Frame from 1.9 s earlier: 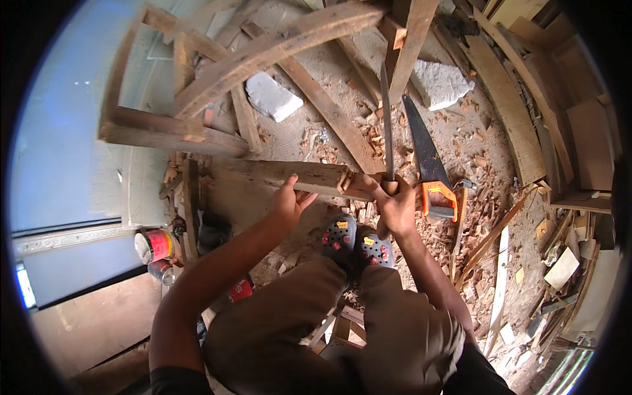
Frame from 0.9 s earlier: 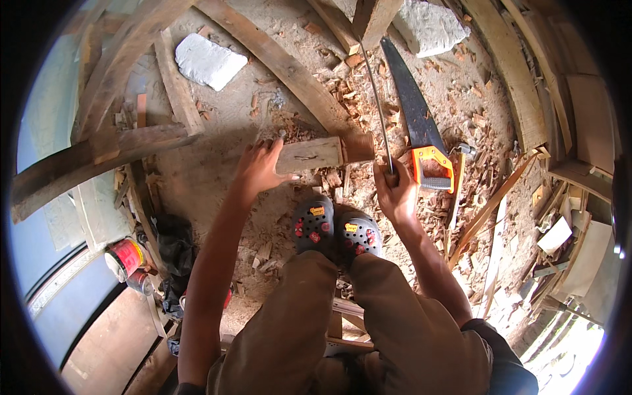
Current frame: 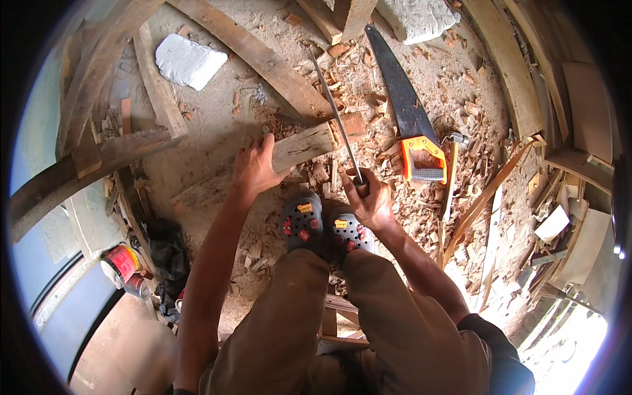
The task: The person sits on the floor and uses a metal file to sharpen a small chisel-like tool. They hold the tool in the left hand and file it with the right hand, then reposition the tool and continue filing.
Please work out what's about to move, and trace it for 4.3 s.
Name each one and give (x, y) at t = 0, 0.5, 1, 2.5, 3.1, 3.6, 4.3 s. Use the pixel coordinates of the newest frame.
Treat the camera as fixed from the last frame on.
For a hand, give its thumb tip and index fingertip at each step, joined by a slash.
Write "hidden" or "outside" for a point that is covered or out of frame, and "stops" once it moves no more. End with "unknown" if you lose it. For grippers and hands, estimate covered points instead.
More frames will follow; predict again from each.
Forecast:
long machete with wooden handle: (340, 123) (335, 142) (342, 124) (362, 125) (350, 160) (341, 141) (354, 138)
right hand: (345, 182)/(353, 176) (343, 184)/(347, 182) (345, 173)/(352, 174) (358, 171)/(368, 177) (364, 204)/(369, 210) (361, 187)/(368, 190) (361, 181)/(366, 187)

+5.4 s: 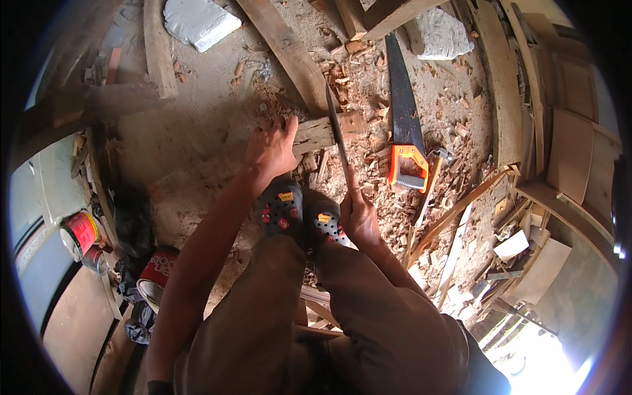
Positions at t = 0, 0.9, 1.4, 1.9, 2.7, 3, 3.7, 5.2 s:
long machete with wooden handle: (341, 146) (332, 138) (344, 137) (338, 153) (336, 141) (331, 131) (365, 145) (354, 106)
right hand: (349, 194)/(356, 164) (352, 187)/(343, 158) (353, 185)/(361, 153) (347, 212)/(354, 178) (345, 196)/(351, 166) (341, 190)/(346, 157) (365, 188)/(360, 195) (351, 147)/(356, 139)

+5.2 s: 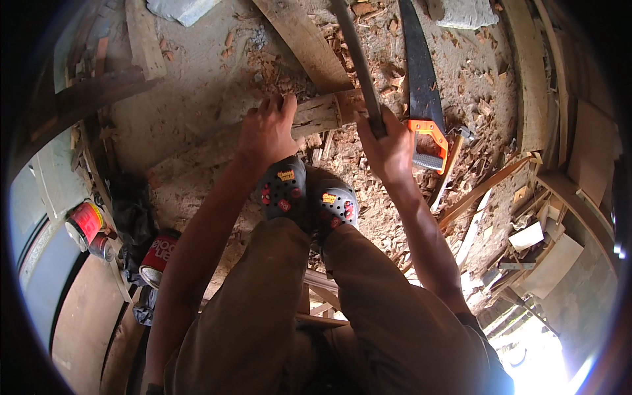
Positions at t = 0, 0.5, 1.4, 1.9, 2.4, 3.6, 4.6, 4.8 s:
long machete with wooden handle: (363, 74) (311, 65) (348, 106) (346, 89) (332, 58) (319, 91) (335, 68) (318, 81)
weathered wooden plank with notched end: (257, 131) (254, 134) (261, 115) (249, 108) (245, 109) stops
left hand: (297, 135)/(289, 101) (298, 136)/(290, 101) (287, 136)/(284, 92) (289, 114)/(262, 76) (291, 106)/(266, 80) (290, 108)/(266, 81) (289, 107)/(269, 68) (289, 109)/(270, 69)
right hand: (360, 120)/(366, 112) (342, 98)/(351, 98) (345, 166)/(353, 145) (345, 154)/(355, 133) (337, 129)/(343, 108) (329, 155)/(342, 141) (335, 136)/(343, 143) (329, 146)/(338, 151)

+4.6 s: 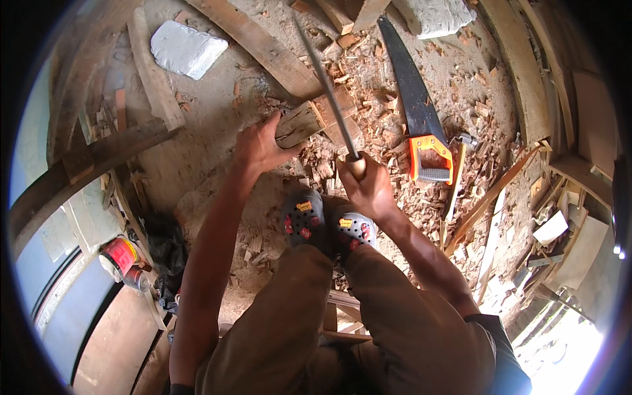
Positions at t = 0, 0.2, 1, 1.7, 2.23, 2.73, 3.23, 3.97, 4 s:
long machete with wooden handle: (333, 104) (321, 117) (343, 92) (321, 120) (324, 118) (361, 104) (346, 117) (328, 131) (328, 129)
left hand: (300, 144)/(277, 110) (300, 146)/(278, 110) (306, 147)/(272, 117) (304, 143)/(273, 117) (302, 145)/(271, 119) (287, 157)/(266, 144) (222, 167)/(237, 167) stops
right hand: (342, 166)/(351, 171) (339, 175)/(349, 179) (345, 166)/(353, 167) (342, 176)/(350, 178) (344, 175)/(351, 175) (363, 161)/(375, 170) (361, 174)/(374, 177) (346, 185)/(358, 194) (346, 185)/(358, 195)

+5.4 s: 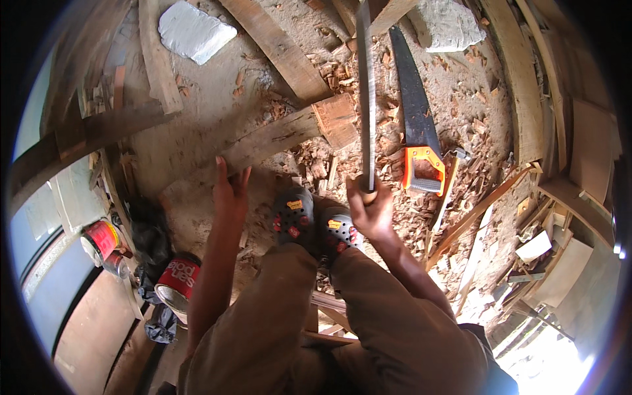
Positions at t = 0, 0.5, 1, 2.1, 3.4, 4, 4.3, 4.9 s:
long machete with wooden handle: (367, 114) (345, 132) (347, 128) (359, 123) (315, 109) (324, 116) (310, 119) (311, 124)
weathered wooden plank with notched end: (252, 148) (253, 147) (251, 149) (247, 149) (192, 198) (189, 205) (190, 205) (194, 218)
left hand: (215, 161)/(226, 157) (219, 161)/(229, 154) (218, 161)/(227, 154) (213, 164)/(219, 158) (184, 255)/(125, 218) (180, 247)/(150, 214) (196, 247)/(147, 206) (210, 255)/(154, 213)
right hand: (348, 183)/(354, 190) (341, 194)/(348, 197) (356, 179)/(358, 198) (355, 178)/(364, 197) (336, 187)/(347, 179) (342, 178)/(349, 179) (340, 176)/(346, 173) (337, 178)/(342, 179)

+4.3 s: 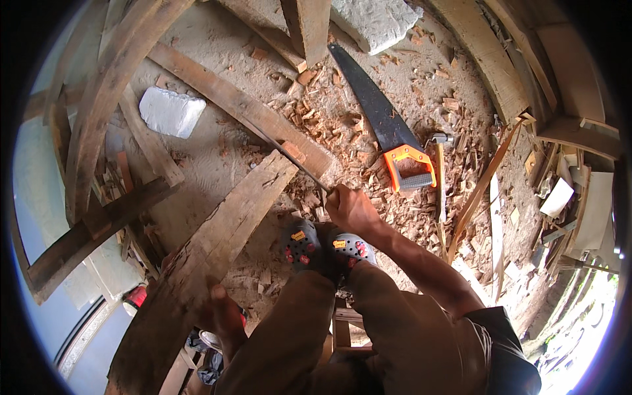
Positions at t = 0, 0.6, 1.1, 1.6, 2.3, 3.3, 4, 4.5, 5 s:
long machete with wooden handle: (290, 158) (291, 162) (289, 165) (287, 131) (279, 143) (306, 120) (300, 127) (311, 159) (308, 161)
left hand: (211, 286)/(171, 263) (224, 291)/(178, 268) (214, 284)/(174, 268) (222, 287)/(179, 269) (227, 283)/(189, 265) (224, 279)/(195, 262) (232, 288)/(183, 264) (227, 280)/(184, 258) (223, 276)/(180, 258)
right hand: (332, 199)/(337, 195) (328, 203)/(333, 202) (330, 198)/(333, 195) (325, 199)/(330, 196) (324, 204)/(330, 199) (334, 200)/(337, 198) (329, 207)/(333, 202) (339, 200)/(350, 203) (337, 206)/(345, 205)

